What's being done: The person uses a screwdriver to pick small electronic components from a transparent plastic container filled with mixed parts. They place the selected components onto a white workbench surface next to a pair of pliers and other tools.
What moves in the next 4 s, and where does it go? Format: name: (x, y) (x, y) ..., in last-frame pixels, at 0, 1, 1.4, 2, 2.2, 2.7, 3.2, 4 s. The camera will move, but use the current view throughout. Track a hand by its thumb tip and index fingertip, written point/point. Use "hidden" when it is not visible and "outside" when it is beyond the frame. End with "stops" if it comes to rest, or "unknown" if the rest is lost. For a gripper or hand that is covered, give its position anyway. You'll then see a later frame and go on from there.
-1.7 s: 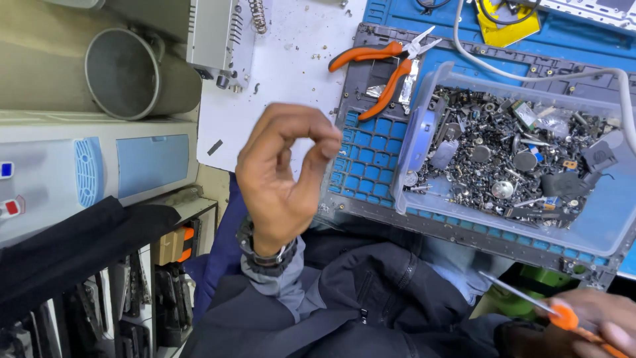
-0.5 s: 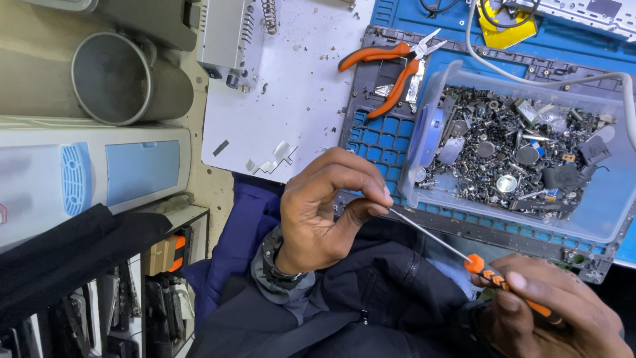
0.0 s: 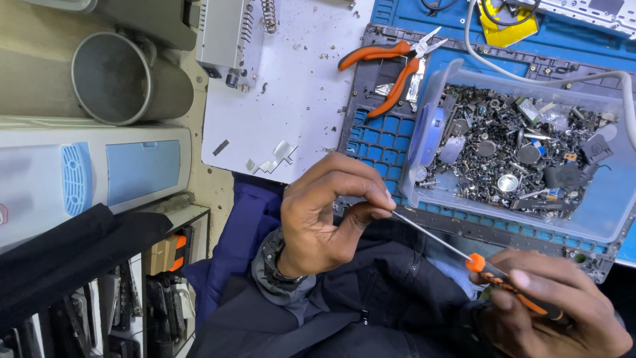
orange and black screwdriver: (476, 264) (537, 282) (535, 281) (503, 288) (488, 282) (483, 279) (484, 279) (544, 305)
tiny screw: (391, 211) (381, 221) (385, 241) (399, 230) (406, 227) (407, 225) (412, 226) hidden
left hand: (392, 200)/(387, 200) (374, 218)/(363, 213) (387, 243)/(355, 220) (383, 226)/(370, 213) (384, 222)/(373, 213) (388, 214)/(377, 222) (388, 224)/(381, 236) (329, 85)/(341, 61)
right hand: (510, 297)/(515, 267) (570, 300)/(535, 295) (564, 332)/(576, 302) (538, 318)/(539, 291) (523, 311)/(520, 286) (516, 307)/(518, 284) (505, 322)/(511, 296) (569, 320)/(562, 334)

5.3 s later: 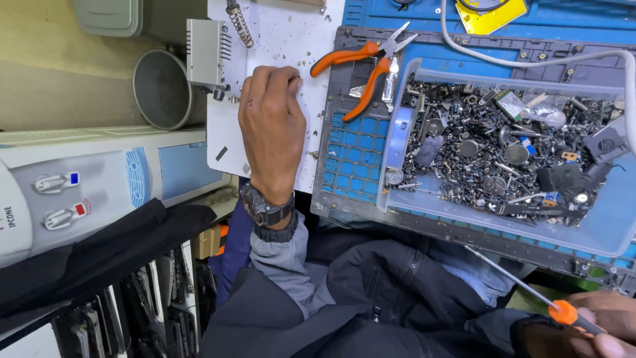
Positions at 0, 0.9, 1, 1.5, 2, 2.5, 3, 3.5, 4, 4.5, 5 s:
orange and black screwdriver: (562, 312) (566, 311) (565, 311) (569, 309) (573, 311) (574, 315) (599, 305) (614, 268) (632, 270) outside (575, 312)
left hand: (293, 83)/(296, 78) (283, 85)/(296, 79) (283, 85)/(296, 78) (284, 87)/(295, 79) (289, 84)/(294, 78) (291, 72)/(294, 71) (331, 126)/(338, 112) (494, 218)/(466, 170) (485, 228)/(493, 164) (455, 195)/(448, 162) (439, 171)/(428, 158)
right hand: (579, 324)/(577, 342) (583, 323)/(588, 348) (583, 323)/(589, 347) (593, 313)/(582, 341) (589, 318)/(588, 350) (587, 324)/(591, 351) (628, 326)/outside outside outside outside (569, 330)/(593, 349)

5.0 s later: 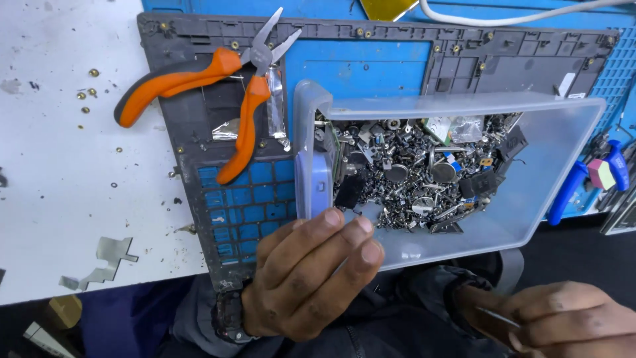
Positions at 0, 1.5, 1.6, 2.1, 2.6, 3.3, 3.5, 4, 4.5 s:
orange and black screwdriver: (517, 326) (428, 301) (401, 296) (459, 294) (408, 286) (463, 264) (477, 301) (438, 283) (459, 285)
clear plastic container of mixed parts: (435, 177) (427, 175) (428, 174) (426, 171) stops
left hand: (374, 232)/(372, 251) (369, 248)/(358, 250) (366, 246)/(358, 251) (376, 250)/(360, 248) (376, 249)/(364, 246) (375, 243)/(360, 243) stops
right hand: (522, 355)/outside (415, 295)/(416, 286) (405, 296)/(407, 283) (438, 286)/(440, 279) (411, 277)/(412, 276) (448, 277)/(435, 262) (458, 285)/(451, 294) (430, 265)/(422, 271) (438, 265)/(434, 271)

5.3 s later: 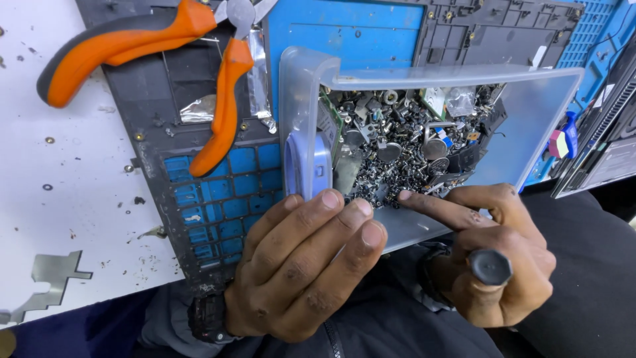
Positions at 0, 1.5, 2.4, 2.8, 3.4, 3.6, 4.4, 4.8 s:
orange and black screwdriver: (489, 266) (492, 263) (470, 261) (445, 253) (487, 266) (433, 258) (449, 234) (470, 230)
clear plastic container of mixed parts: (418, 149) (428, 145) (429, 145) stops
right hand: (483, 265)/(456, 253) (487, 263)/(450, 256) (472, 260)/(438, 248) (469, 258)/(430, 244) (482, 249)/(455, 255) (464, 266)/(430, 248) (469, 252)/(426, 231) (477, 254)/(427, 225)

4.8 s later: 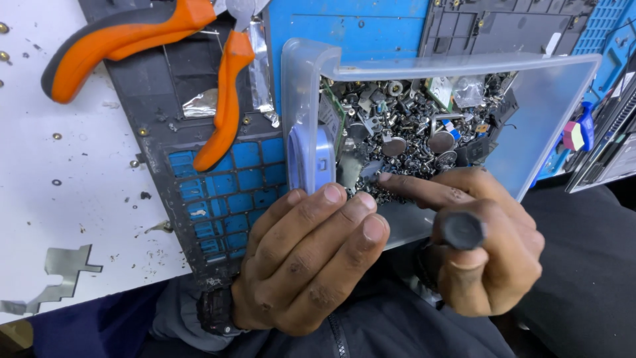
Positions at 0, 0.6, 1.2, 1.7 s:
orange and black screwdriver: (461, 231) (446, 228) (582, 336) (475, 228)
right hand: (463, 255)/(421, 224) (452, 255)/(405, 205) outside/(587, 327) (543, 247)/(539, 234)

